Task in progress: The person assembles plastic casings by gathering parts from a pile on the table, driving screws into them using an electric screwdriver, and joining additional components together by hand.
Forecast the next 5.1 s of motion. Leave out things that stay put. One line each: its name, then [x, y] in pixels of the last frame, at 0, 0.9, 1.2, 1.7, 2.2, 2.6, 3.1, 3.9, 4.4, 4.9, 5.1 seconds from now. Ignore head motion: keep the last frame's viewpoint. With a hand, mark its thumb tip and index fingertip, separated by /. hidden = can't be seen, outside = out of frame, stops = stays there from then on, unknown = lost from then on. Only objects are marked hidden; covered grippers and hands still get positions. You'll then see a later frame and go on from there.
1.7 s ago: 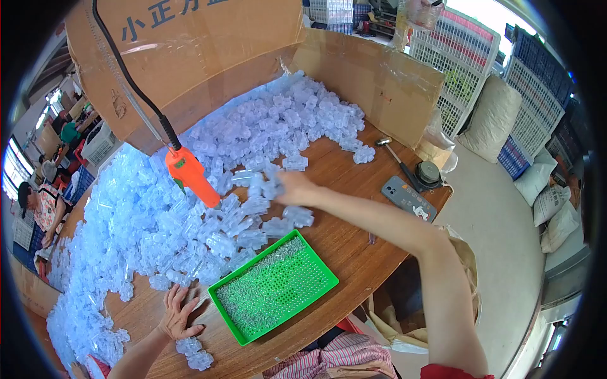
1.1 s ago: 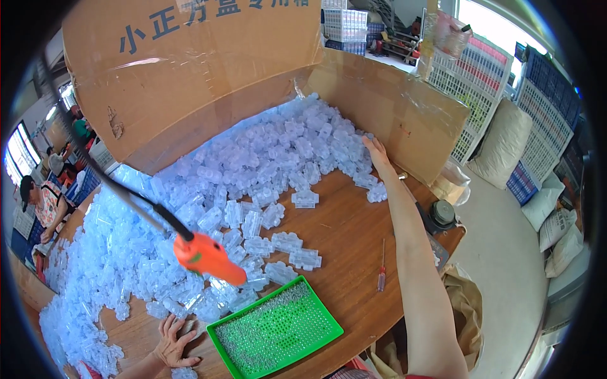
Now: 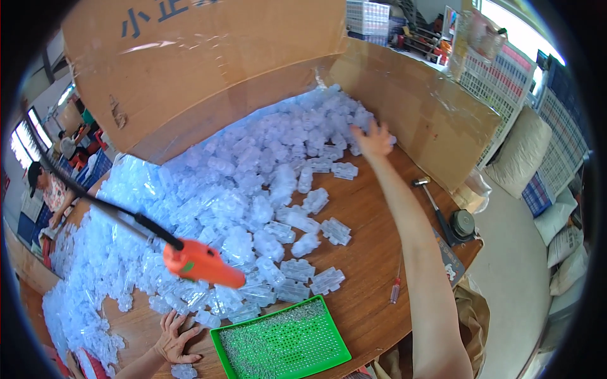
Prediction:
pile of clear plastic casings: [213, 199] [216, 208] [218, 208] [213, 205] [217, 206] [221, 206] [213, 216] [180, 227] [179, 274] stops
left hand: [199, 360]/[194, 331] [198, 357]/[194, 329] [198, 357]/[195, 327] [201, 360]/[199, 331] [201, 362]/[198, 336] [202, 360]/[201, 335] [203, 357]/[201, 331] [204, 346]/[201, 319] [201, 338]/[198, 322] [191, 358]/[182, 342] outside/[214, 374]
right hand: [349, 127]/[371, 119] [243, 212]/[238, 174] [358, 187]/[381, 178] [353, 140]/[378, 126] [330, 128]/[326, 132] [317, 134]/[323, 131] [255, 178]/[255, 177] [328, 242]/[336, 209] unknown

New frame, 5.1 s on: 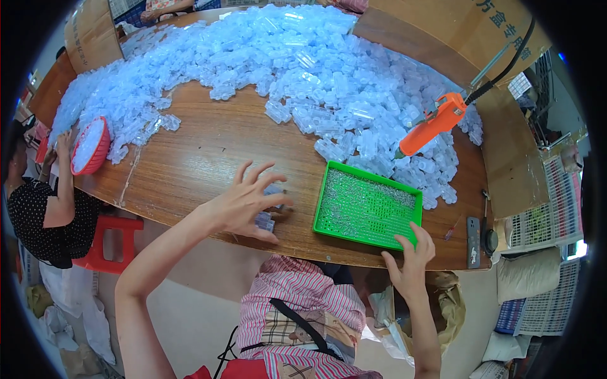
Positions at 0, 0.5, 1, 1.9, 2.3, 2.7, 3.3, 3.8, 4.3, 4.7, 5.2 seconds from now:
orange electric screwdriver: [433, 124] [433, 124] [433, 121] [452, 206] [440, 212] [438, 213] [431, 257] [412, 258] [438, 233] [460, 219] [461, 224]
clear plastic casing: hidden [326, 148] [330, 145] [358, 252] [362, 247] [359, 244] [357, 242] [355, 245] [358, 241] [326, 221] [284, 194]
left hand: [275, 237]/[286, 202] [297, 167]/[308, 144] [325, 156]/[322, 127] [350, 259]/[373, 229] [362, 260]/[377, 223] [354, 262]/[369, 209] [356, 256]/[363, 212] [360, 255]/[365, 218] [360, 258]/[368, 219] [295, 180]/[301, 157] [359, 160]/[365, 127]
right hand: [389, 252]/[399, 238] [420, 184]/[444, 162] [428, 122]/[424, 116] [442, 203]/[422, 194] [434, 212]/[414, 199] [436, 215]/[412, 202] [451, 303]/[410, 240] [423, 298]/[386, 242] [477, 257]/[425, 212] [477, 226]/[443, 200] [472, 233]/[438, 208]

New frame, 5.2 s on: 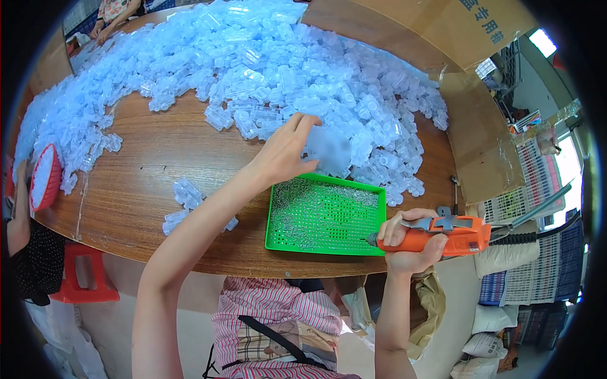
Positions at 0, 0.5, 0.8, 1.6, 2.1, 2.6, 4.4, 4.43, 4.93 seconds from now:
orange electric screwdriver: [434, 236] [425, 226] [415, 221] [410, 219] [408, 277] [391, 287] [430, 220] [429, 220] [426, 223]
clear plastic casing: [325, 150] [331, 264] [323, 266] [324, 257] [322, 256] [320, 257] [204, 170] [206, 169] [201, 176]
left hand: [313, 161]/[317, 125] [323, 292]/[331, 252] [320, 288]/[320, 254] [336, 275]/[316, 243] [331, 266]/[316, 247] [332, 265]/[317, 247] [215, 183]/[206, 170] [221, 177]/[213, 165] [284, 141]/[300, 141]
right hand: [447, 242]/[406, 213] [432, 230]/[395, 204] [415, 221]/[382, 202] [412, 221]/[381, 202] [397, 296]/[375, 255] [400, 323]/[352, 260] [437, 226]/[402, 200] [436, 225]/[402, 200] [432, 226]/[397, 203]

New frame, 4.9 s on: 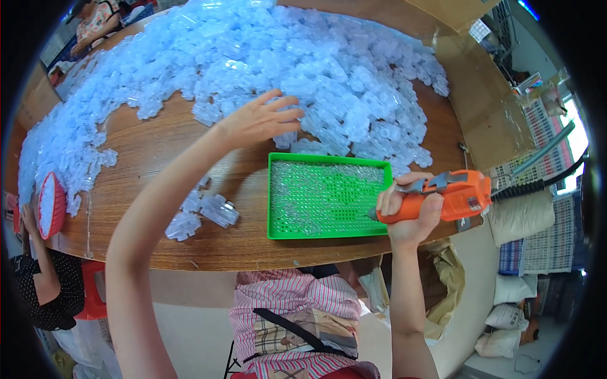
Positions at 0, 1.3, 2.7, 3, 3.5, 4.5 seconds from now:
orange electric screwdriver: [435, 198] [424, 207] [451, 203] [414, 156] [402, 125] [384, 74]
clear plastic casing: [285, 135] [339, 243] [328, 234] [315, 224] [306, 228] [334, 254]
left hand: [278, 126]/[294, 124] [336, 261]/[331, 219] [328, 253]/[327, 218] [300, 241]/[307, 222] [288, 232]/[283, 216] [319, 280]/[318, 216]
right hand: [442, 201]/[403, 178] [439, 215]/[395, 189] [480, 208]/[416, 170] [405, 144]/[386, 140] [348, 181]/[349, 164] [342, 267]/[335, 223]

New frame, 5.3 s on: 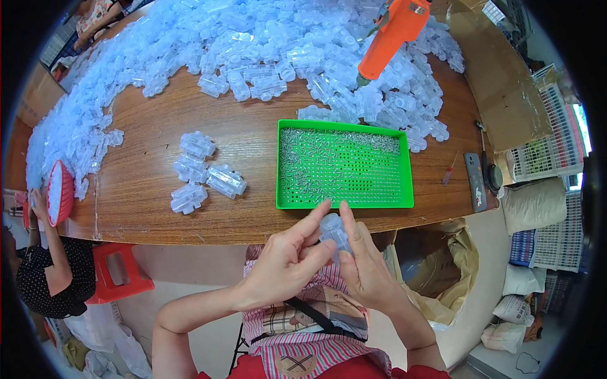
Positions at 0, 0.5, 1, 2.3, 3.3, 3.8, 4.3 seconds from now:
orange electric screwdriver: [394, 36] [394, 36] [394, 36] [394, 36] [394, 36] [393, 46] [432, 131]
clear plastic casing: [334, 236] [334, 269] [346, 267] [340, 218] [338, 226] [349, 212] [350, 215]
left hand: [330, 250]/[321, 206] [337, 290]/[331, 218] [339, 288]/[338, 251] [322, 214]/[324, 224] [327, 218]/[332, 197] [343, 215]/[341, 203] [343, 220]/[339, 209]
right hand: [340, 258]/[342, 206] [336, 282]/[325, 239] [364, 289]/[356, 243] [313, 259]/[337, 222] [362, 216]/[345, 215] [382, 47]/[390, 31] [434, 115]/[389, 119]

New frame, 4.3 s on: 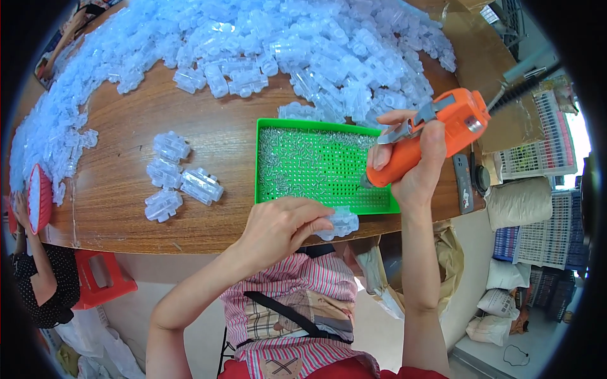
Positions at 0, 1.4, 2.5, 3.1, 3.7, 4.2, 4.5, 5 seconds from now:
orange electric screwdriver: [429, 138] [428, 262] [474, 221] [463, 204] [458, 197] [452, 194] [447, 184] [430, 169]
clear plastic casing: [336, 223] [335, 221] [315, 202] [204, 173] stops
clear plastic casing: hidden hidden hidden hidden [254, 132] [301, 196] [303, 230] [330, 224]
left hand: [328, 227]/[324, 215] [328, 222]/[325, 212] [306, 202]/[301, 193] [203, 116]/[209, 100] [243, 115]/[252, 94] [289, 206]/[284, 163] [289, 250]/[316, 219] [332, 246]/[345, 213]
right hand: [434, 123]/[382, 122] [469, 339]/[410, 245] [532, 255]/[468, 185] [500, 227]/[438, 178] [488, 217]/[428, 173] [480, 211]/[421, 173] [466, 194]/[410, 161] [442, 172]/[394, 148]

